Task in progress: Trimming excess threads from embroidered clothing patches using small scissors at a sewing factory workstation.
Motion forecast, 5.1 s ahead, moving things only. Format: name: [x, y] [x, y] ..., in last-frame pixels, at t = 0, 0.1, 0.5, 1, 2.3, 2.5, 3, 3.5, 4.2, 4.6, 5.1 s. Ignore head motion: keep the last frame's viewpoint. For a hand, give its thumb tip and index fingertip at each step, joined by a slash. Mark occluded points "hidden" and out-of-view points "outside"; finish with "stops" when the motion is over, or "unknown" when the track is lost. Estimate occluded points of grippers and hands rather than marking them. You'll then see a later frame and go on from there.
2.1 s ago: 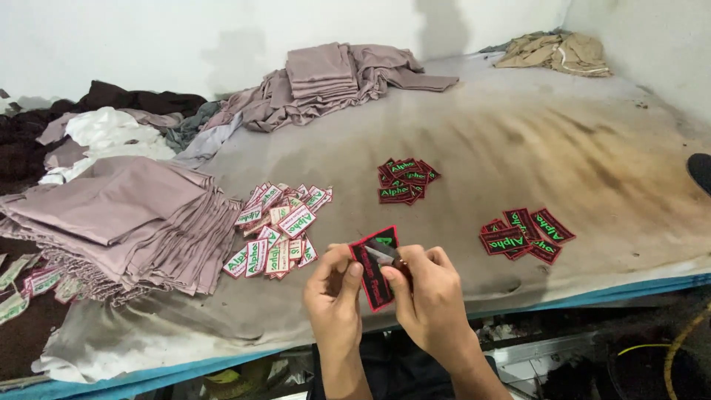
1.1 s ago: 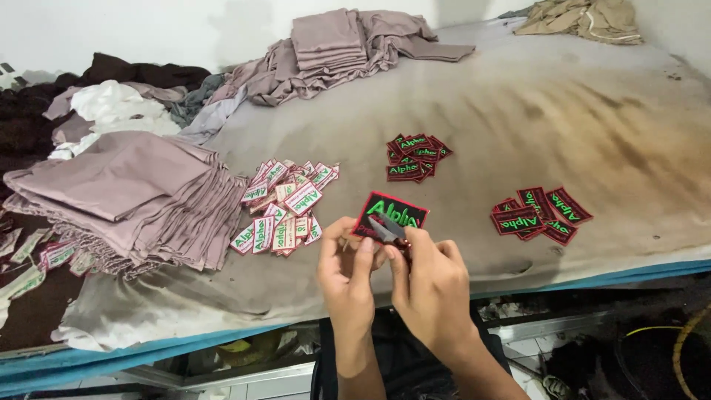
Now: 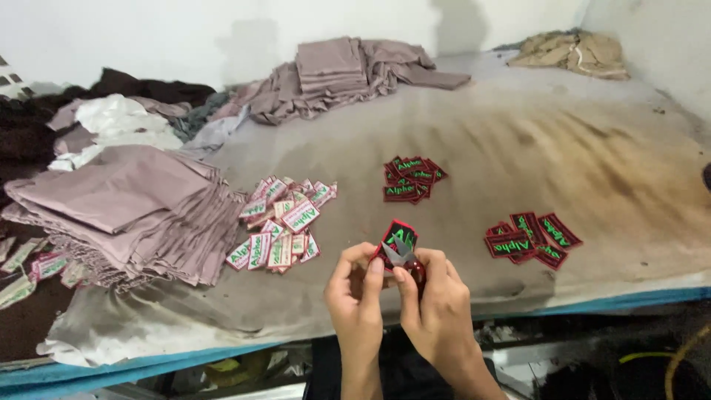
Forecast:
black Alpha patch with red border: [397, 244] [394, 249] [390, 245] [385, 248] [371, 274] [373, 274] [375, 284] [369, 280] [370, 288] stops
small metal thread snips: [404, 261] [405, 260] [402, 265] [392, 266] [397, 271] [395, 272] [394, 276] [389, 276] [391, 272] [388, 284] [386, 275]
left hand: [377, 261]/[378, 253] [378, 262]/[382, 255] [372, 256]/[375, 251] [365, 258]/[374, 253] [348, 266]/[361, 264] [349, 268]/[363, 267] [356, 269]/[367, 270] [344, 270]/[358, 271] [348, 269]/[361, 272] [352, 269]/[364, 271] [354, 268]/[367, 273]
right hand: [403, 272]/[411, 263] [408, 272]/[411, 267] [401, 278]/[406, 268] [397, 276]/[395, 279] [388, 278]/[404, 272] [386, 277]/[401, 270] [389, 280]/[399, 272] [383, 280]/[391, 266] [386, 276]/[394, 266] [381, 289]/[397, 277] [385, 281]/[393, 272]

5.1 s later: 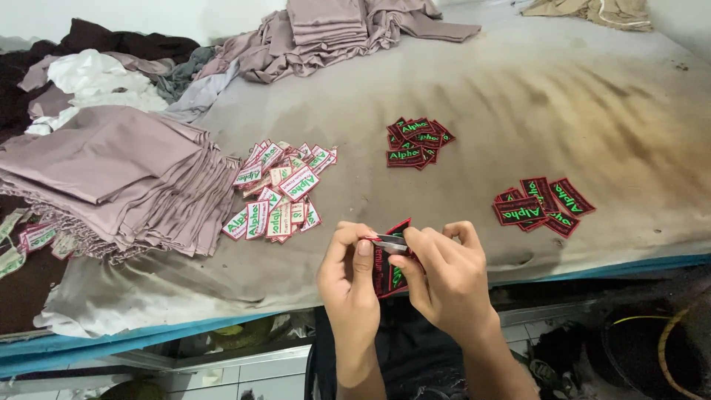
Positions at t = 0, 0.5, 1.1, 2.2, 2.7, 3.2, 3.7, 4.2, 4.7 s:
black Alpha patch with red border: [388, 261] [388, 264] [384, 264] [369, 249] [366, 253] [371, 254] [368, 250] [370, 248] [372, 255]
small metal thread snips: [399, 246] [400, 247] [396, 244] [405, 232] [400, 236] [414, 229] [401, 238] stops
left hand: [363, 240]/[377, 244] [361, 240]/[375, 244] [355, 240]/[367, 243] [330, 240]/[328, 230] [326, 243]/[322, 231] [360, 236]/[345, 223] [358, 236]/[345, 230] [361, 237]/[351, 230] [360, 239]/[347, 234]
right hand: [398, 253]/[406, 242] [397, 254]/[406, 242] [399, 253]/[403, 242] [399, 240]/[410, 227] [395, 244]/[405, 226] [417, 239]/[416, 230] [399, 245]/[410, 237] [399, 246]/[407, 233] [404, 247]/[405, 239]

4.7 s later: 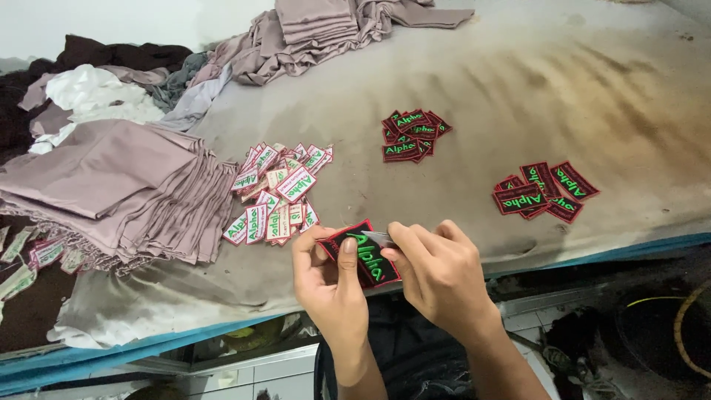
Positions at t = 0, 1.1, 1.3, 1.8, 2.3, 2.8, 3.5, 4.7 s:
black Alpha patch with red border: [361, 256] [370, 275] [364, 270] [345, 268] [337, 268] [341, 262] [347, 266] [348, 262]
small metal thread snips: [387, 240] [398, 232] [411, 230] [382, 249] [388, 246] [377, 245] [405, 234] [377, 254]
left hand: [347, 240]/[335, 236] [360, 252]/[350, 248] [352, 247]/[346, 245] [341, 247]/[334, 247] [331, 246]/[327, 247] [328, 241]/[330, 240] [319, 243]/[330, 241] [323, 243]/[328, 277]
right hand: [391, 246]/[393, 238] [396, 245]/[400, 227] [415, 242]/[412, 228] [384, 253]/[391, 247] [399, 243]/[399, 247] [381, 255]/[385, 244] [404, 249]/[404, 229] [374, 261]/[389, 250]

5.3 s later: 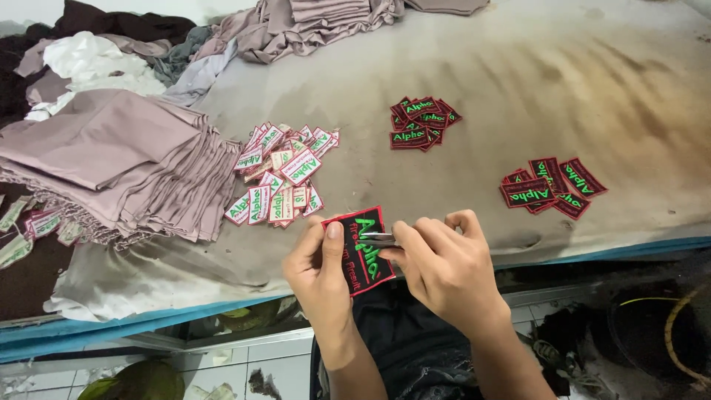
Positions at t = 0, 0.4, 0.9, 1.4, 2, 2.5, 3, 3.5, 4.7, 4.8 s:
black Alpha patch with red border: [359, 250] [360, 251] [359, 252] [359, 253] [390, 223] [389, 214] [391, 215] [359, 208] stops
small metal thread snips: [387, 239] [387, 239] [380, 244] [392, 242] [448, 225] [468, 216] [485, 225] [399, 233] stops
left hand: [333, 222]/[328, 264] [335, 223]/[331, 264] [341, 222]/[347, 250] [339, 221]/[325, 262] [363, 216]/[361, 209] [353, 215]/[354, 208] [391, 222]/[380, 209] [362, 215]/[351, 211] [366, 226]/[364, 216] [361, 227]/[357, 215]
right hand: [386, 242]/[399, 236] [385, 244]/[400, 237] [380, 255]/[394, 247] [393, 246]/[410, 250] [424, 208]/[409, 211] [446, 200]/[419, 200] [442, 205]/[438, 208] [395, 246]/[406, 225] [401, 246]/[394, 234] [405, 246]/[401, 238]

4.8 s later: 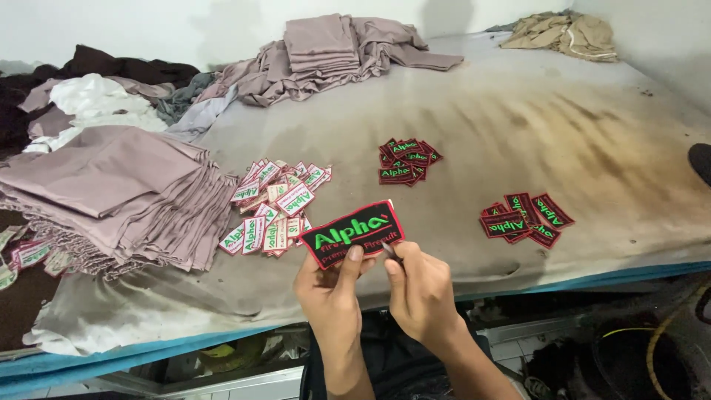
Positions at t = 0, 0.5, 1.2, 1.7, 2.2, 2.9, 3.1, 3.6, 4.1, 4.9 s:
black Alpha patch with red border: [352, 233] [353, 235] [356, 242] [355, 242] [362, 240] [360, 239] [363, 239] [363, 240] [355, 230] [394, 145]
small metal thread snips: [391, 252] [381, 255] [398, 242] [395, 246] [398, 247] [395, 255] [397, 252] [394, 251] [419, 254] [425, 172]
left hand: [355, 247]/[351, 238] [360, 249]/[356, 246] [353, 248]/[348, 243] [350, 251]/[331, 241] [359, 251]/[344, 249] [351, 247]/[340, 248] [355, 247]/[342, 245] [354, 247]/[344, 250] [346, 237]/[326, 222] [347, 231]/[352, 233]
right hand: [394, 263]/[390, 258] [383, 263]/[392, 273] [399, 244]/[403, 235] [398, 243]/[398, 238] [395, 248]/[401, 239] [389, 260]/[405, 257] [391, 258]/[405, 256] [391, 255]/[403, 257] [386, 255]/[402, 224] [414, 169]/[411, 179]

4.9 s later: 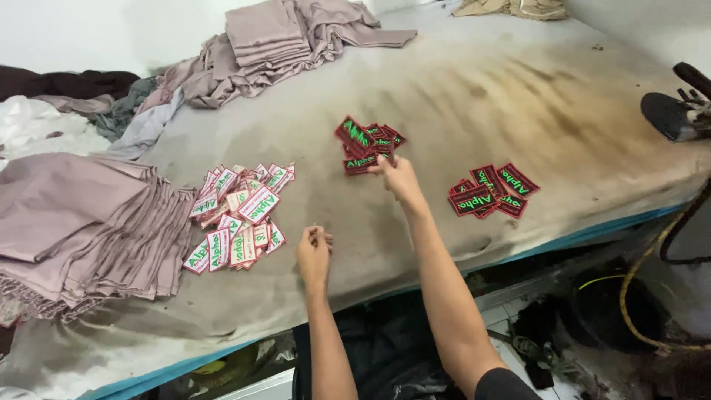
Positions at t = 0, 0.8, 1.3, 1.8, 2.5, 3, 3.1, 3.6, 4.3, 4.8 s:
small metal thread snips: [391, 158] [496, 195] [495, 174] [413, 217] [386, 231] [363, 239] [362, 241] [356, 239] [357, 237] [402, 239]
black Alpha patch with red border: [472, 200] [474, 206] [469, 167] [315, 227] [205, 300] [199, 342] [207, 340] [225, 304] [264, 296] [257, 330]
left hand: [320, 230]/[325, 230] [324, 228]/[327, 228] [332, 209]/[339, 211] [356, 213]/[328, 198] [315, 238]/[322, 245] [320, 257]/[342, 250] [334, 248]/[342, 254] [345, 248]/[333, 240] [342, 256]/[354, 273] [369, 258]/[359, 217]
right hand: [379, 156]/[378, 166] [473, 209]/[498, 202] [468, 168]/[472, 168] [371, 220]/[372, 217] [370, 248]/[385, 228] [360, 247]/[366, 238] [359, 247]/[366, 243] [355, 246]/[358, 232] [359, 244]/[361, 234] [366, 236]/[363, 239]

